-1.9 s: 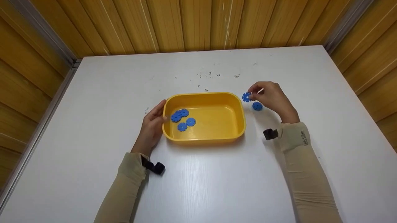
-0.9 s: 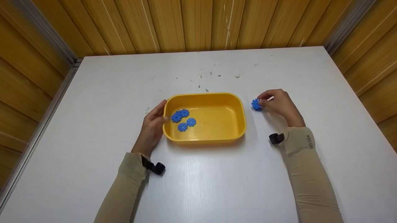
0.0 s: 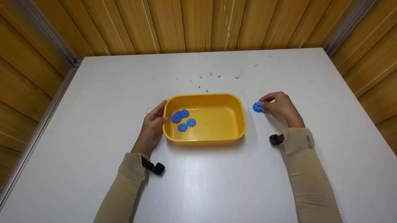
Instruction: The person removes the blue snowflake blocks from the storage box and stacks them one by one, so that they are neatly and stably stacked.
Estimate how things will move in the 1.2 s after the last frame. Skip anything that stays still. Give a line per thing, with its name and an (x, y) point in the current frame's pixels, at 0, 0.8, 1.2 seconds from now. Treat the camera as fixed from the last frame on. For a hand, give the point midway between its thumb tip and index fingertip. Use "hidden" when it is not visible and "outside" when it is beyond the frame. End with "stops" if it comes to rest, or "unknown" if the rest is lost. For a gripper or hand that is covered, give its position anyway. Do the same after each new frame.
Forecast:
right hand: (265, 105) (262, 102) (257, 97)

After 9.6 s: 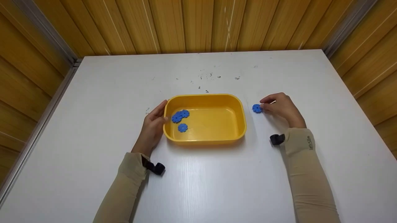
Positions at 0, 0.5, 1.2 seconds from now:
right hand: (265, 106) (263, 103) (251, 92)

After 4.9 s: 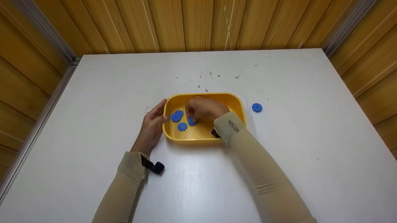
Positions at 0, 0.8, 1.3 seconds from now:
blue snowflake block: (192, 121) (197, 114) (203, 107)
right hand: (195, 122) (199, 114) (206, 107)

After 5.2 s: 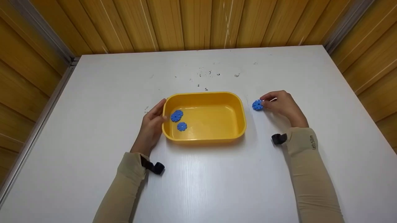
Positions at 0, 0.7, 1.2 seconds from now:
right hand: (266, 104) (263, 101) (255, 94)

